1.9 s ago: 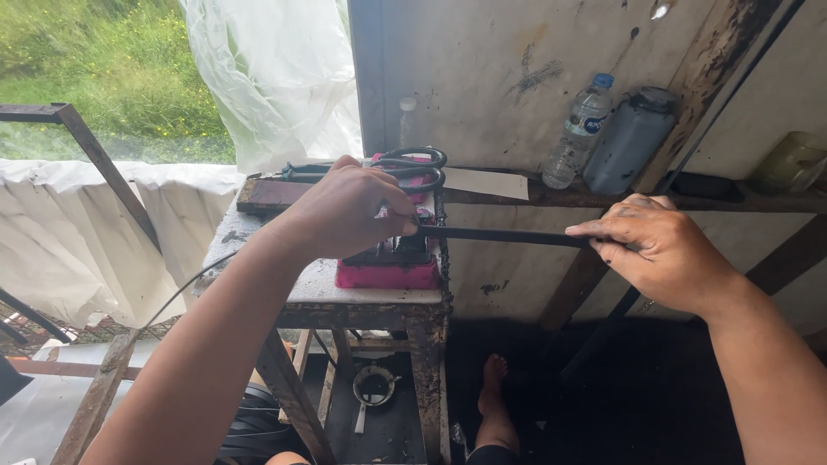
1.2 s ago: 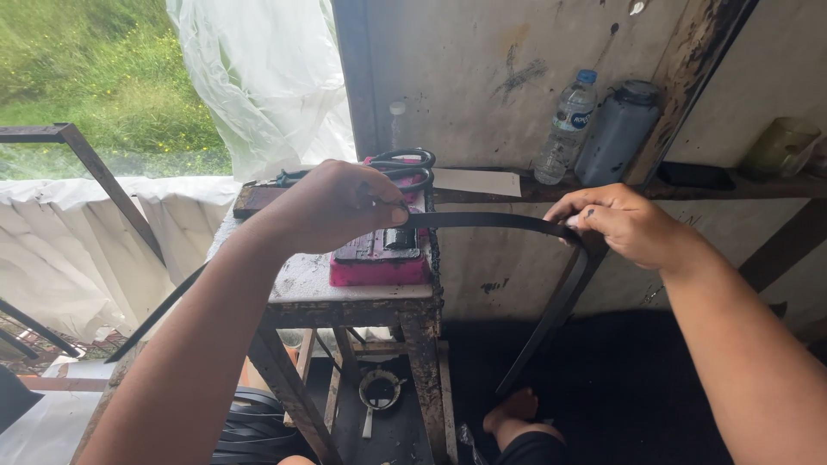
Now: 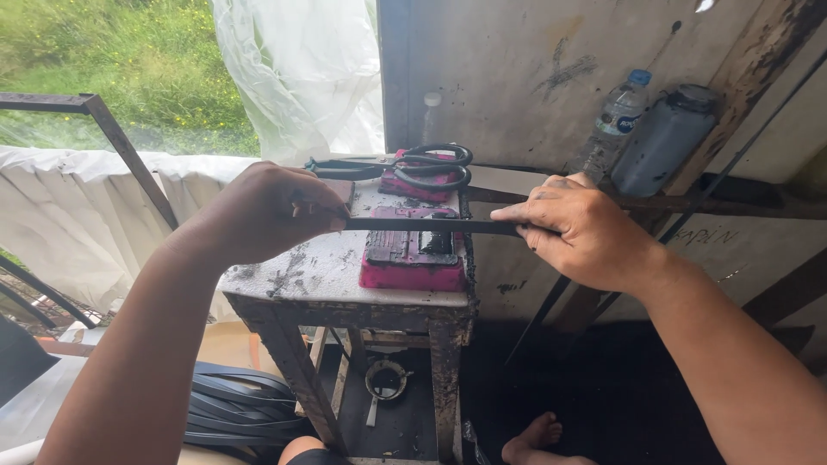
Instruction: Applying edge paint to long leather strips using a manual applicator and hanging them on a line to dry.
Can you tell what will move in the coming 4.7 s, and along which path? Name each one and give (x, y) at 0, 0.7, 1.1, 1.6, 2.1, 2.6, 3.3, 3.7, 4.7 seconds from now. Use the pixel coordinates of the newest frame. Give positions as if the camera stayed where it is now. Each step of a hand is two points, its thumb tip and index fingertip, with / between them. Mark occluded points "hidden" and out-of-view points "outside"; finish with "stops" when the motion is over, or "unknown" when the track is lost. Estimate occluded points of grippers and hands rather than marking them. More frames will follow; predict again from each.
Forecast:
long black leather strip: (472, 226) (489, 233) (536, 242) (554, 247) (571, 251) (568, 253) (462, 227) (459, 234) (581, 244)
left hand: (341, 223)/(352, 213) (370, 229)/(373, 231) (424, 230)/(422, 236) (447, 220)/(445, 223) (459, 204)/(466, 203) (459, 216)/(465, 205) (315, 213)/(317, 218) (320, 226)/(322, 228) (442, 225)/(441, 221)
right hand: (526, 226)/(502, 223) (550, 237)/(522, 232) (602, 252)/(579, 237) (612, 255)/(585, 244) (607, 249)/(580, 251) (553, 236)/(528, 230) (524, 237)/(490, 219) (521, 241)/(489, 225) (646, 251)/(616, 241)

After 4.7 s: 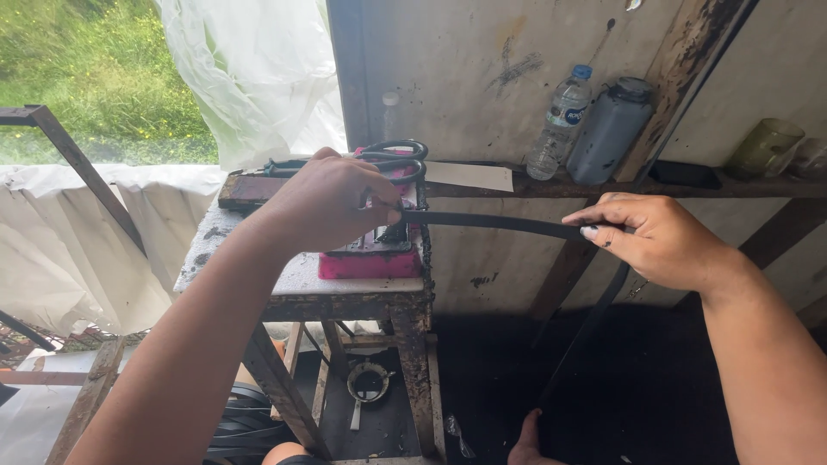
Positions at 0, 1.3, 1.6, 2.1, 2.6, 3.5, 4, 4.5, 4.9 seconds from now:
long black leather strip: (530, 226) (469, 209) (438, 213) (433, 223) (496, 222) (514, 225) (529, 225) (568, 216) (594, 173)
left hand: (398, 215)/(397, 212) (343, 207)/(349, 191) (311, 218)/(319, 214) (311, 224)/(311, 236) (382, 224)/(377, 229) (396, 224)/(393, 230) (399, 226)/(398, 230) (426, 225)/(425, 225) (436, 213)/(442, 217)
right hand: (590, 230)/(563, 223) (510, 201)/(490, 202) (496, 208)/(475, 205) (495, 223)/(463, 211) (570, 230)/(541, 210) (586, 232)/(563, 217) (605, 228)/(584, 217) (636, 212)/(616, 204) (660, 172)/(643, 167)

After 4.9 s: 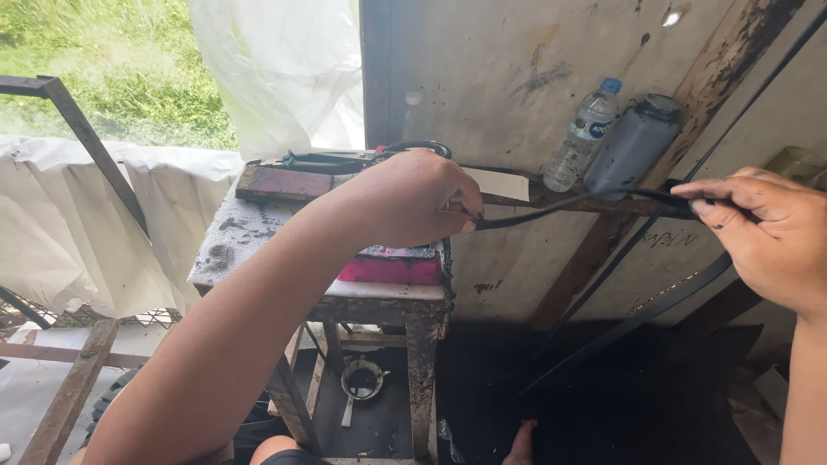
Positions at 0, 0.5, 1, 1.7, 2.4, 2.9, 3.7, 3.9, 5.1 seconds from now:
long black leather strip: (633, 192) (612, 163) (594, 163) (590, 166) (575, 174) (590, 155) (589, 160) (593, 159) (606, 193)
left hand: (466, 221)/(470, 225) (446, 190)/(443, 193) (437, 184)/(436, 178) (430, 191)/(429, 179) (459, 165)/(453, 174) (449, 176)/(450, 175) (446, 182)/(445, 177) (454, 180)/(452, 168) (465, 156)/(471, 154)
right hand: (698, 197)/(680, 189) (664, 181)/(643, 167) (639, 181)/(622, 166) (627, 184)/(606, 169) (597, 183)/(582, 176) (613, 171)/(601, 156) (610, 175)/(601, 160) (613, 171)/(603, 156) (610, 209)/(606, 197)

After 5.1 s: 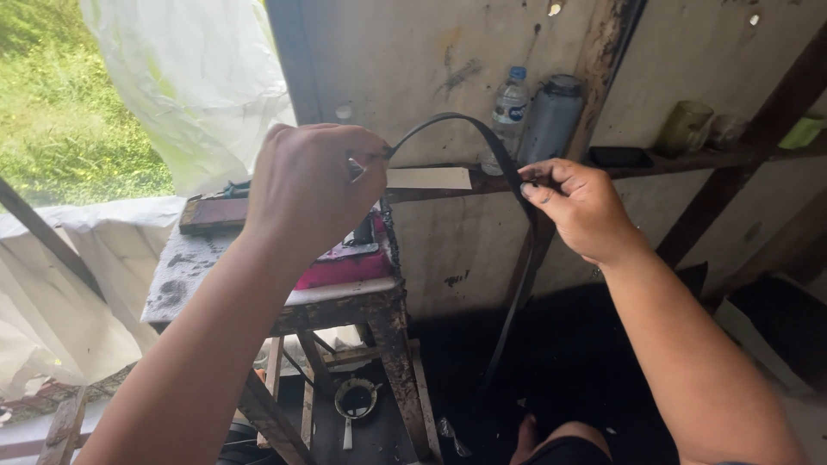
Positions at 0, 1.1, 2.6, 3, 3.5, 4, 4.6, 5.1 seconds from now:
long black leather strip: (512, 174) hidden outside outside outside outside hidden hidden
left hand: (378, 164)/(384, 161) (687, 155)/(647, 163) unknown
right hand: (524, 188)/(519, 178) (612, 269)/(612, 261) outside outside unknown

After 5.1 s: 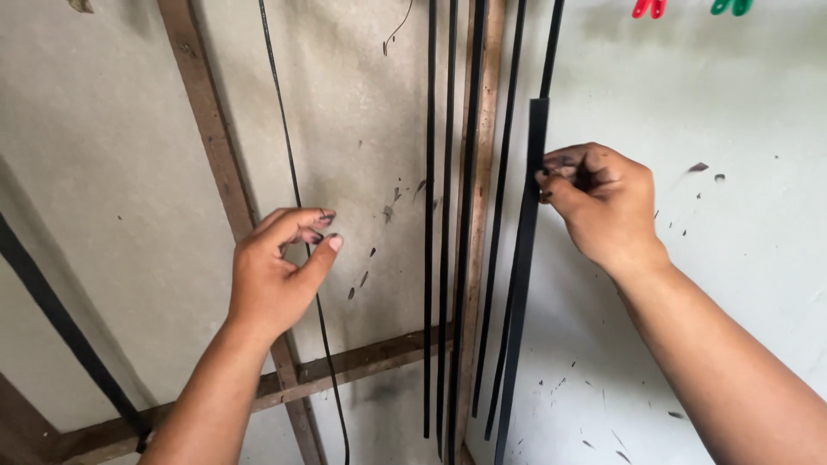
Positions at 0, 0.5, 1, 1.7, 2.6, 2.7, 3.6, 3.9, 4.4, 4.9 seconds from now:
long black leather strip: (519, 284) (477, 272) (522, 289) (639, 335) (634, 321) (632, 318) (651, 290) (640, 281) (642, 266) (650, 270)
red plastic clothespin: (649, 8) (649, 8) (649, 8) outside outside outside outside outside outside outside
left hand: (336, 241)/(331, 218) (277, 78)/(264, 41) (509, 93)/(526, 61) outside outside outside outside outside outside outside
right hand: (548, 182)/(545, 163) (497, 150)/(496, 142) (587, 179)/(590, 173) (690, 246)/(691, 235) (706, 224)/(713, 224) (707, 218)/(710, 219) (721, 164)/(723, 161) (719, 154)/(713, 145) (725, 128)/(721, 116) (724, 123)/(724, 116)

